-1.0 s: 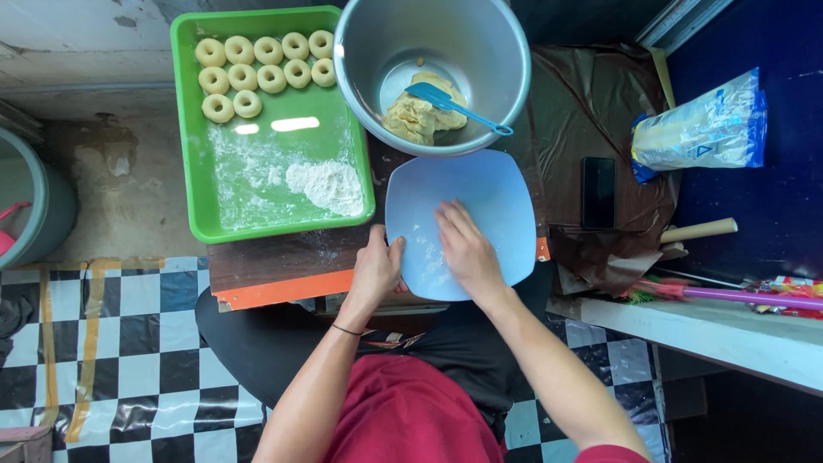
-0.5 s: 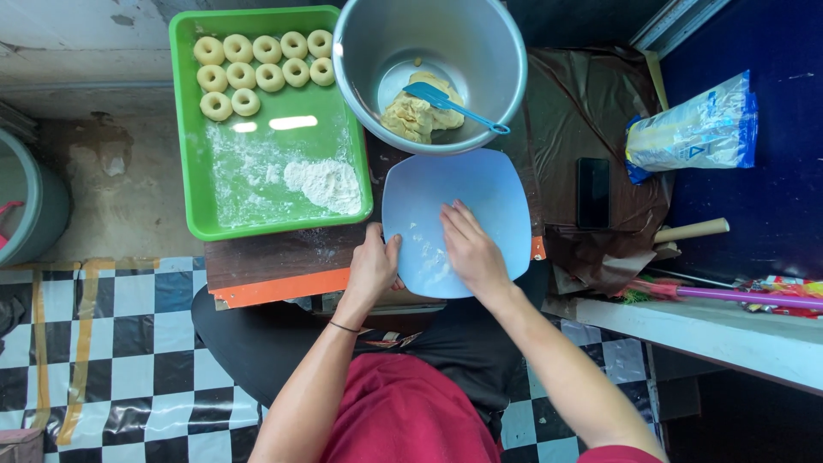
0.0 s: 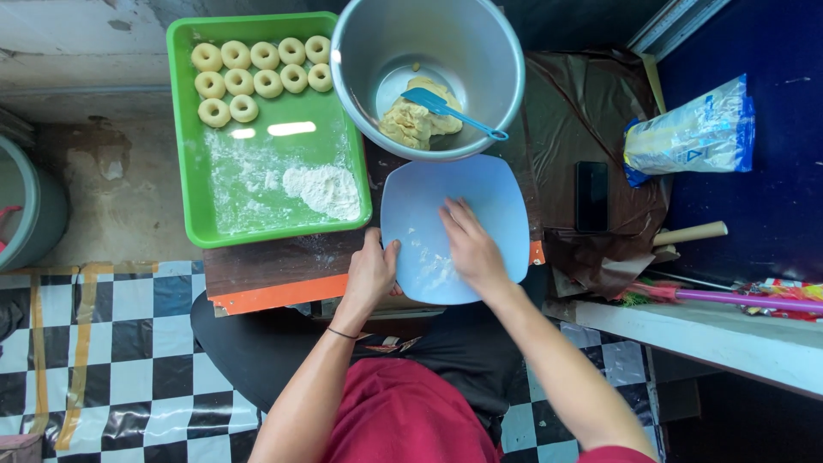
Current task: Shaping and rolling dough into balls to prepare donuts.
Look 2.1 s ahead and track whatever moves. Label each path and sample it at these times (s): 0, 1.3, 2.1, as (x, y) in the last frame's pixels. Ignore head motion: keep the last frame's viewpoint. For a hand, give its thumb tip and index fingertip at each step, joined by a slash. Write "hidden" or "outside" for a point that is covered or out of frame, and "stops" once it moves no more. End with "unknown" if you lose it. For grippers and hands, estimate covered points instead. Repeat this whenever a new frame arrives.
left hand: (394, 246)/(386, 240) (463, 273)/(464, 242) (470, 275)/(462, 262)
right hand: (449, 229)/(440, 209) (500, 265)/(490, 221) (469, 293)/(483, 248)

